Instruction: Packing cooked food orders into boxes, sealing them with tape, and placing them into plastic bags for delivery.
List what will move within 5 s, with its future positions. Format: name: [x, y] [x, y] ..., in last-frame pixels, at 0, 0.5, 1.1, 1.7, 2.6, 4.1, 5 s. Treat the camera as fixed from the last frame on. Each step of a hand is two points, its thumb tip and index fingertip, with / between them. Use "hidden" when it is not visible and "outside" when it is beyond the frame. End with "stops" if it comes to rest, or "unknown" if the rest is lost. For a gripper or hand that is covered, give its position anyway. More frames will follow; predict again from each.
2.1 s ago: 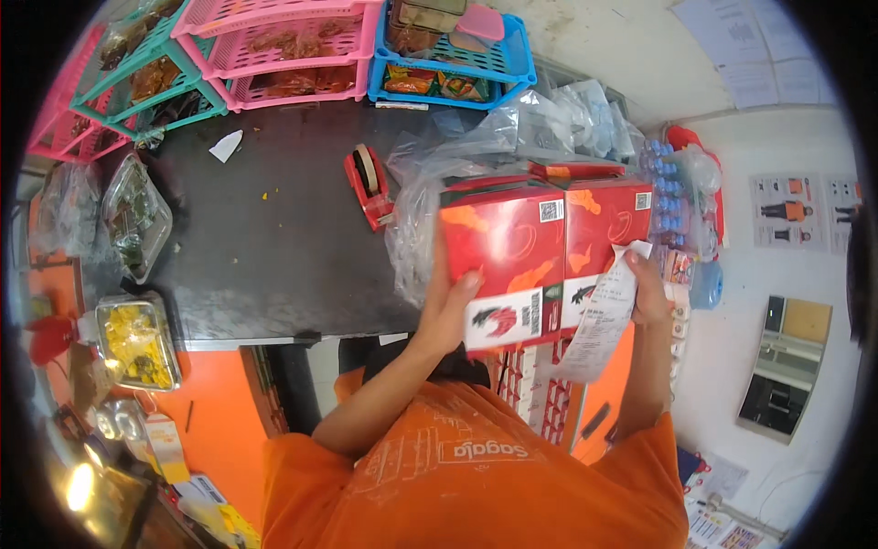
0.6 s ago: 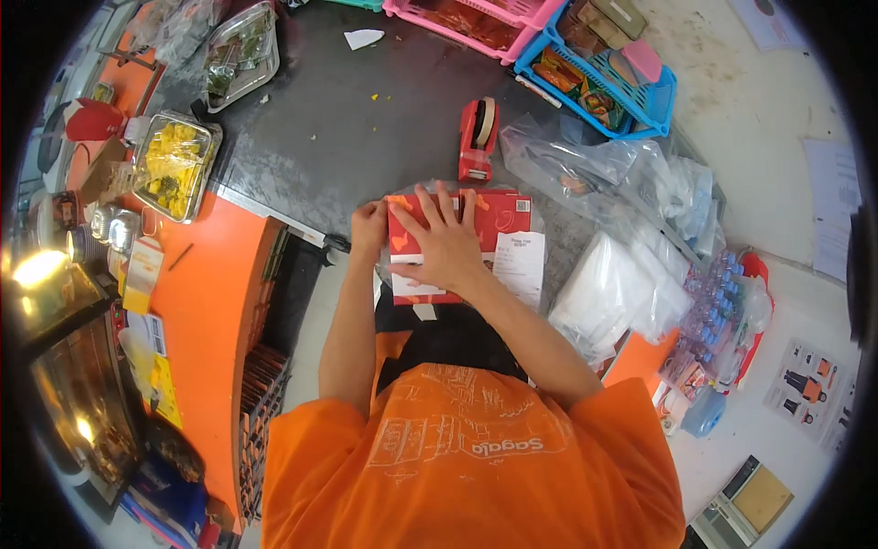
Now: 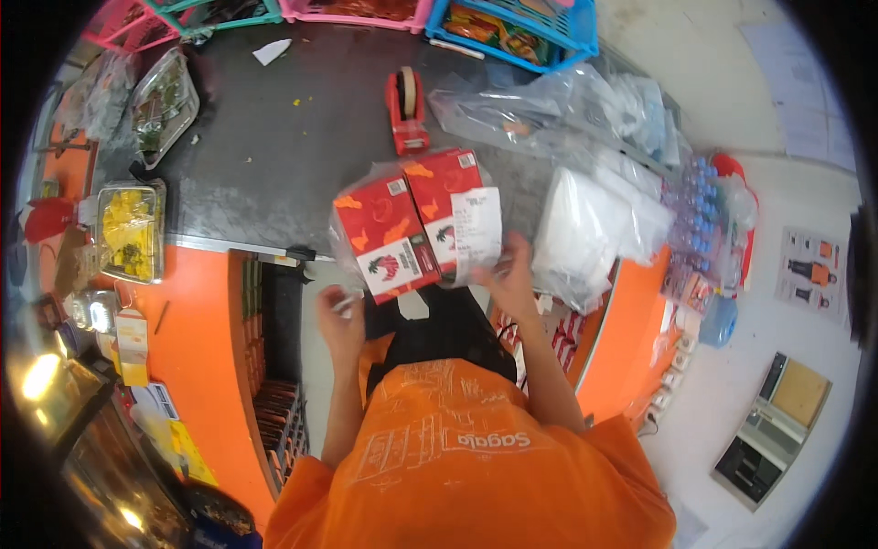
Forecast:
red food box with rooster logo: [386, 236] [386, 236] [386, 236] [386, 230] [403, 240] [403, 240] [383, 233]
red food box with rooster logo: [450, 206] [445, 209] [479, 219] [455, 201] [603, 151] [701, 221] [453, 205]
white paper receipt: [476, 231] [477, 229] [520, 260] [483, 226] [613, 227] [697, 284] [478, 223]
left hand: [361, 293]/[344, 278] [458, 171]/[435, 150] [483, 134]/[465, 113] [347, 192]/[335, 192] [595, 242]/[606, 132] [646, 307]/[699, 158] [364, 199]/[327, 194]
right hand: [475, 266]/[498, 239] [473, 240]/[455, 242] [519, 195]/[488, 181] [468, 181]/[469, 161] [624, 160]/[592, 133] [643, 221]/[606, 156] [459, 181]/[455, 167]

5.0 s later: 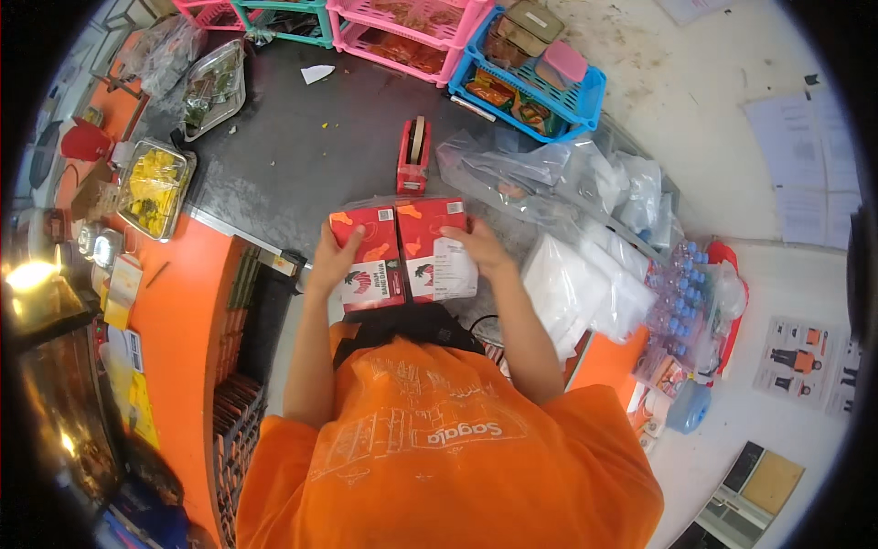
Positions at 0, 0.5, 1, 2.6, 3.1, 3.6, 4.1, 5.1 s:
red food box with rooster logo: [368, 257] [360, 249] [361, 259] [388, 244] stops
red food box with rooster logo: [436, 247] [424, 241] [428, 251] [438, 249] [462, 250] stops
white paper receipt: [454, 268] [453, 259] [446, 269] [452, 263] [472, 271] stops
clear plastic carrier bag: [401, 254] [421, 235] [418, 239] [367, 251] [333, 263] [312, 273] [262, 269] [470, 233]
left hand: [357, 223]/[329, 211] [459, 286]/[451, 208] [334, 236]/[319, 234] [337, 291]/[340, 298] [298, 259]/[293, 217] [280, 245]/[282, 214] [281, 265]/[291, 223] [425, 276]/[422, 236]
right hand: [445, 226]/[446, 213] [468, 214]/[471, 222] [476, 272]/[479, 271] [406, 298]/[414, 257] [535, 230]/[512, 225] [330, 281]/[334, 275] [359, 276]/[357, 271] [396, 231]/[396, 221]

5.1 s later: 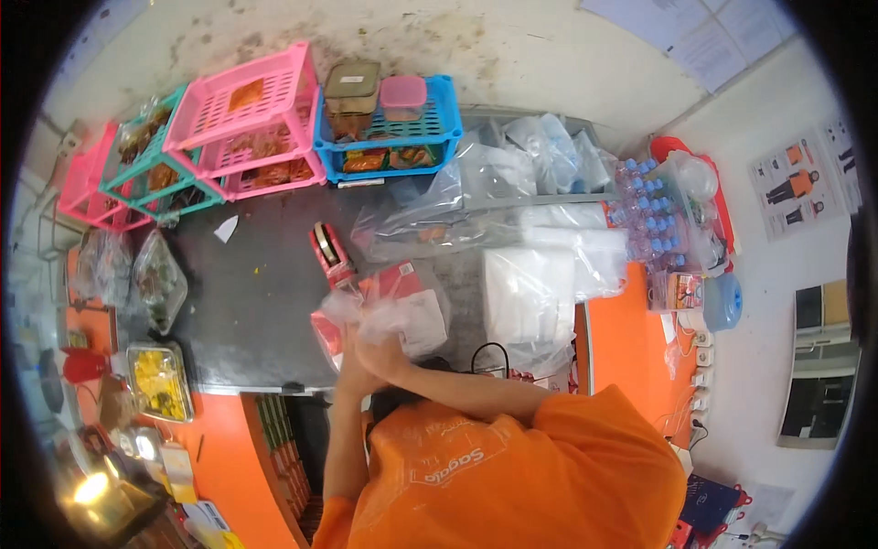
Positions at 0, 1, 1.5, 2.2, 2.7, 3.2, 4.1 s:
clear plastic carrier bag: [384, 316] [396, 325] [394, 338] [402, 316] [412, 303] [386, 328] [400, 328]
thin plastic tie: hidden hidden [477, 135] [449, 238] hidden hidden [394, 311]
left hand: [397, 351]/[375, 320] [363, 324]/[371, 316] [378, 316]/[379, 317] [416, 310]/[403, 292] [404, 298]/[388, 282] [385, 321]/[378, 306] [383, 321]/[386, 315]
right hand: [352, 329]/[348, 319] [472, 156]/[475, 158] [479, 150]/[482, 158] [444, 248]/[444, 247] [422, 278]/[408, 264] [411, 339]/[400, 325] [395, 323]/[399, 333]

